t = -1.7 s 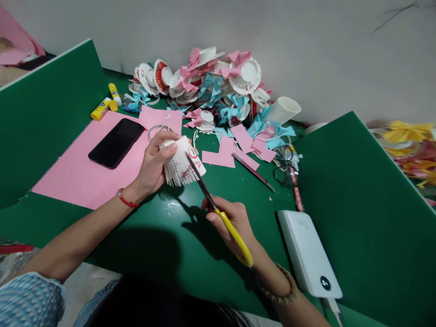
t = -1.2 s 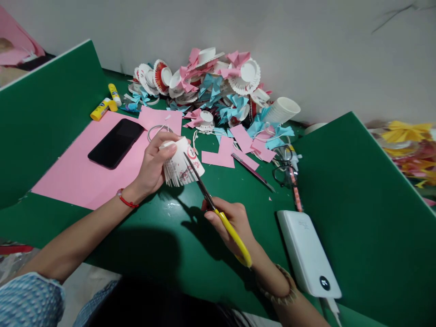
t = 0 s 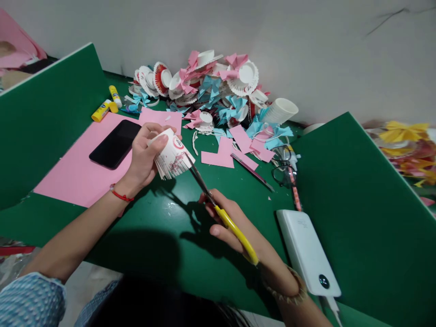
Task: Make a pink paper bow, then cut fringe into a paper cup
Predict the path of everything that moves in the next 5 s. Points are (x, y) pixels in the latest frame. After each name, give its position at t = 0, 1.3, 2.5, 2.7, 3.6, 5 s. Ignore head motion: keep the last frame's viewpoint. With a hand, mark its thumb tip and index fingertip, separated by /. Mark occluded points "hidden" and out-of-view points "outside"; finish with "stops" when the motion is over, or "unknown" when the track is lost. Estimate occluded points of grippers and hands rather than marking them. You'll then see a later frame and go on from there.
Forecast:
scissors with yellow and red handles: (218, 208) (211, 194) (210, 195) (210, 196) stops
right hand: (210, 231)/(202, 209) (203, 203)/(195, 196) (204, 204)/(196, 197) (204, 204)/(196, 197) (204, 203)/(196, 198) (203, 201)/(200, 205)

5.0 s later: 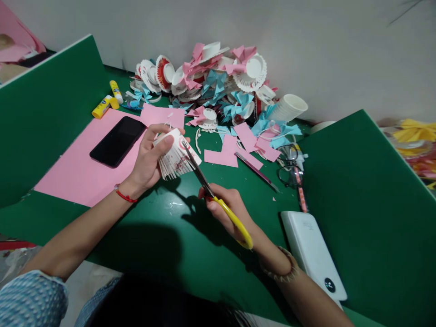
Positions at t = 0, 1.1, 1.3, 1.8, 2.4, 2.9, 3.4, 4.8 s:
white paper cup with red print: (177, 154) (178, 155) (177, 155) (178, 156) (177, 154) (163, 140) (176, 153) (178, 155)
left hand: (175, 138)/(167, 133) (175, 139)/(169, 135) (174, 137)/(169, 136) (171, 133)/(170, 134) (172, 135)/(169, 135) (154, 118)/(150, 121) (174, 136)/(165, 131) (175, 139)/(167, 133)
right hand: (207, 202)/(202, 205) (201, 200)/(207, 210) (201, 200)/(207, 210) (200, 200)/(209, 210) (199, 199)/(210, 211) (202, 225)/(198, 201) (209, 215)/(199, 198) (210, 211)/(201, 202)

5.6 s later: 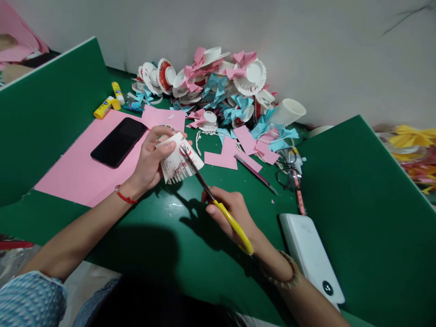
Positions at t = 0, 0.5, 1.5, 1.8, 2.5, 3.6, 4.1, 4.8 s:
white paper cup with red print: (180, 158) (180, 159) (183, 162) (184, 163) (183, 162) (197, 160) stops
scissors with yellow and red handles: (216, 202) (216, 203) (215, 201) (216, 202) (216, 202) (225, 197) stops
left hand: (179, 145)/(171, 138) (178, 145)/(171, 138) (185, 150)/(177, 144) stops
right hand: (204, 206)/(209, 211) (201, 205)/(210, 213) (201, 209)/(205, 208) (201, 206)/(209, 211) (200, 205)/(212, 212) (215, 194)/(216, 207) (218, 193)/(215, 206) (214, 195)/(215, 208)

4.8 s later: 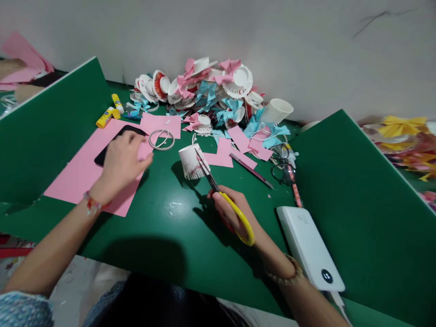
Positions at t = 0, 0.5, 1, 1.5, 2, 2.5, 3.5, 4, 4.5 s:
white paper cup with red print: (193, 161) (193, 162) (182, 137) (174, 123) (183, 134) (180, 134) (182, 139) stops
scissors with yellow and red handles: (221, 193) (220, 194) (219, 180) (219, 183) (222, 184) (221, 187) stops
left hand: (153, 156)/(148, 145) (138, 150)/(120, 131) (187, 120)/(185, 123) (172, 102)/(176, 101) (190, 110)/(181, 112) (183, 106)/(176, 109) (179, 114)/(174, 117) (174, 107)/(172, 120) (170, 111)/(169, 118)
right hand: (210, 191)/(213, 204) (208, 192)/(211, 203) (215, 169)/(200, 186) (214, 197)/(204, 189) (217, 194)/(204, 186) (216, 200)/(201, 188) (215, 197)/(202, 190) stops

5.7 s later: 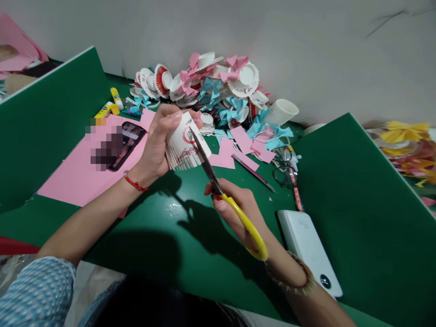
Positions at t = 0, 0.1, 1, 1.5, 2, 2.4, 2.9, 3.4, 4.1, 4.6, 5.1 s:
scissors with yellow and red handles: (225, 196) (225, 196) (225, 198) (225, 198) (225, 198) (221, 195) (224, 196) (225, 195) (222, 196) (211, 194) (211, 193)
left hand: (168, 105)/(173, 115) (169, 106)/(174, 115) (176, 107)/(177, 118) (180, 109)/(176, 120) (181, 106)/(178, 120) (183, 106)/(178, 113) (182, 103)/(176, 111) (182, 101)/(178, 111) (184, 110)/(175, 120) (186, 122)/(174, 126) (189, 125)/(176, 130)
right hand: (211, 199)/(208, 201) (212, 199)/(208, 202) (205, 199)/(214, 207) (203, 198)/(216, 210) (203, 198)/(216, 210) (208, 206)/(204, 195) (218, 220)/(205, 194) (219, 219)/(205, 193) (216, 211)/(202, 196) (207, 203)/(196, 196) (206, 201)/(196, 196)

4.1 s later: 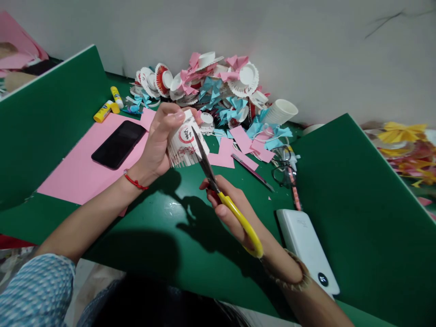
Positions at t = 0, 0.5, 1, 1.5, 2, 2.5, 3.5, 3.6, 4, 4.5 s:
white paper cup with red print: (187, 140) (184, 145) (183, 145) (183, 146) (184, 146) (185, 146) (185, 148) (185, 148) (185, 147) (178, 136)
scissors with yellow and red handles: (221, 194) (211, 192) stops
left hand: (184, 108)/(175, 118) (187, 120)/(175, 125) (189, 124)/(177, 128) (188, 122)/(176, 128) (190, 120)/(178, 127) (189, 116)/(178, 128) (187, 126)/(179, 130) (188, 127)/(180, 129) (189, 125)/(178, 129) (179, 110)/(167, 117)
right hand: (216, 209)/(202, 194) (207, 201)/(196, 195) (206, 199)/(195, 194) (205, 198)/(197, 198) (201, 195)/(197, 199) (198, 192)/(196, 198) (195, 192)/(196, 200) (195, 192)/(197, 200) (193, 193)/(195, 196) (207, 207)/(192, 188)

